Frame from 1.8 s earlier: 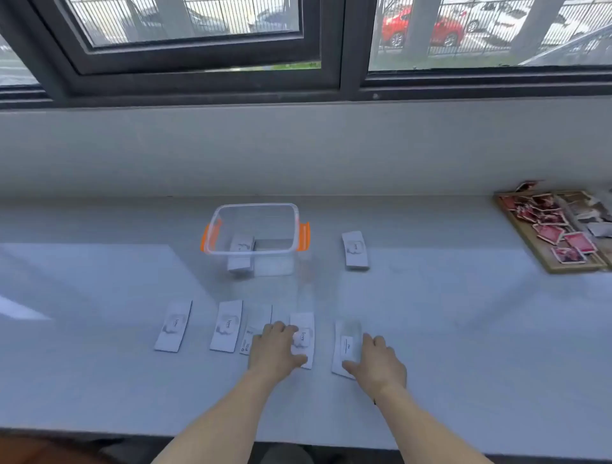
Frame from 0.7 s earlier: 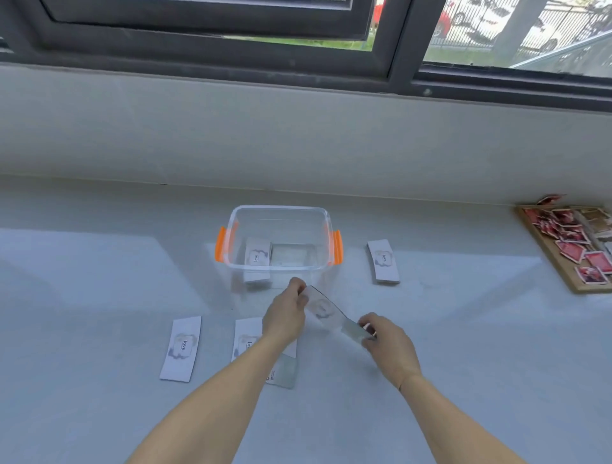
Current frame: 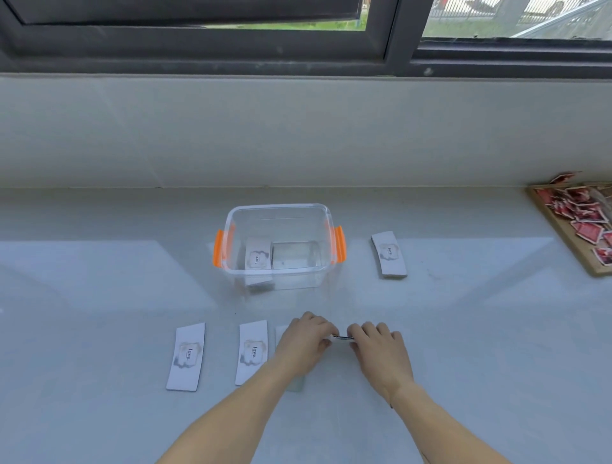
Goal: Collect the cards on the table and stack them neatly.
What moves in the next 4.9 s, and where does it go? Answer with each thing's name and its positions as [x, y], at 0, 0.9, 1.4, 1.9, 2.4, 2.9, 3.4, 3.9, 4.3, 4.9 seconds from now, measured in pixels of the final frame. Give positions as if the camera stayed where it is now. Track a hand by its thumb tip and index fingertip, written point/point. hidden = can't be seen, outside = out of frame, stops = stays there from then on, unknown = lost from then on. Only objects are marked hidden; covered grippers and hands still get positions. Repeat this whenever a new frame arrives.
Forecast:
white printed card: [289, 358] [302, 332] hidden hidden hidden hidden hidden hidden hidden hidden
white printed card: [252, 352] [252, 352] [252, 352] [252, 352] [253, 356] [268, 346] hidden hidden hidden hidden
left hand: [325, 337]/[336, 331] [282, 317]/[285, 311] [312, 336]/[339, 324] [317, 349]/[340, 324] [245, 353]/[275, 340] [258, 323]/[263, 318] [316, 336]/[342, 325] [321, 343]/[344, 326] [213, 341]/[253, 328] [182, 355]/[202, 331]
right hand: [357, 339]/[353, 335] [350, 345]/[350, 314] [348, 349]/[351, 306] [351, 344]/[352, 316] [351, 346]/[352, 320] [350, 350]/[351, 321] [348, 348]/[351, 305] [352, 350]/[352, 320] stops

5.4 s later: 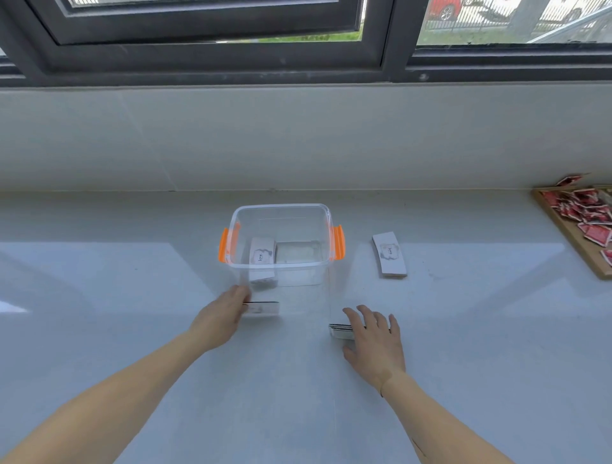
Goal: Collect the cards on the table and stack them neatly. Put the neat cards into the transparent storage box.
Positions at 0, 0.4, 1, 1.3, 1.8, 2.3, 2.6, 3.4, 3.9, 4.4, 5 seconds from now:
white printed card stack: [344, 331] [344, 327] [346, 329] [348, 332] [389, 300] [405, 266] [394, 250] [394, 255] [393, 289] [328, 334] [284, 351]
left hand: [241, 303]/[243, 306] [321, 312]/[336, 310] [339, 341]/[351, 322] [345, 339]/[347, 312] [381, 305]/[370, 286] [394, 268]/[395, 262] [385, 247]/[381, 244] [388, 254]/[388, 259] [390, 299]/[388, 291] [322, 351]/[322, 316] [282, 362]/[279, 340]
right hand: [349, 344]/[348, 310] [351, 348]/[348, 303] [354, 347]/[353, 317] [361, 339]/[357, 326] [389, 303]/[397, 301] [413, 262]/[406, 259] [405, 247]/[399, 247] [394, 255]/[399, 256] [392, 291]/[400, 278] [342, 349]/[329, 325] [295, 365]/[286, 343]

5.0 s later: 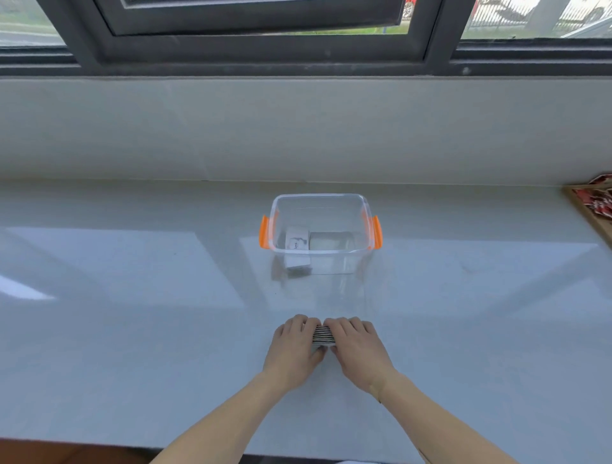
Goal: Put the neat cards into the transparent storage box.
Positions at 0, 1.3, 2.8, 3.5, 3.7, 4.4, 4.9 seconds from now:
white printed card stack: [323, 335] [322, 333] [348, 334] [347, 335] [346, 337] [342, 340] [329, 332]
left hand: [323, 345]/[318, 324] [312, 357]/[303, 315] [334, 348]/[325, 312] [332, 349]/[325, 314] [331, 352]/[322, 316] [328, 354]/[321, 320] [323, 342]/[325, 307]
right hand: [335, 348]/[326, 327] [338, 353]/[332, 331] [354, 351]/[376, 308] [393, 329]/[394, 318] [373, 332]/[370, 320] [344, 355]/[355, 310] [332, 342]/[330, 325]

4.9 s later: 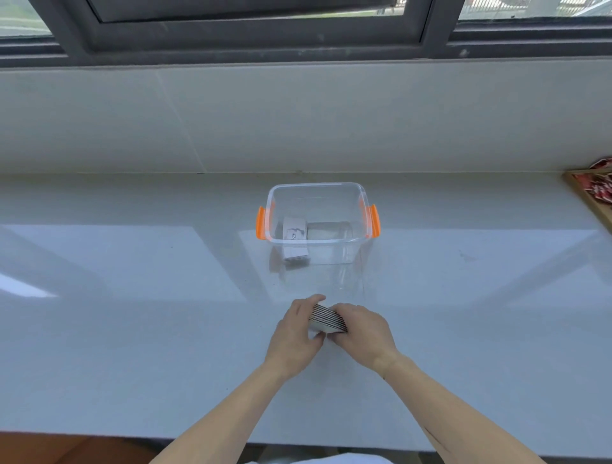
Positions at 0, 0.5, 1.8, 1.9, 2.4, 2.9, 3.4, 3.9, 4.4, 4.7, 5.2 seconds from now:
white printed card stack: [327, 320] [335, 323] [326, 313] [324, 312] [327, 225] [332, 202] [338, 227] [340, 235] [339, 233] [339, 233] [341, 228]
left hand: [322, 331]/[323, 296] [319, 334]/[335, 302] [317, 327]/[313, 283] [315, 312]/[308, 276] [323, 224]/[318, 211] [331, 209]/[333, 209] [335, 230]/[334, 233] [337, 232]/[331, 236] [342, 235]/[333, 235] stops
right hand: [331, 331]/[328, 314] [323, 333]/[326, 313] [318, 326]/[323, 308] [319, 323]/[321, 301] [323, 222]/[322, 213] [336, 206]/[337, 210] [359, 202]/[363, 182] stops

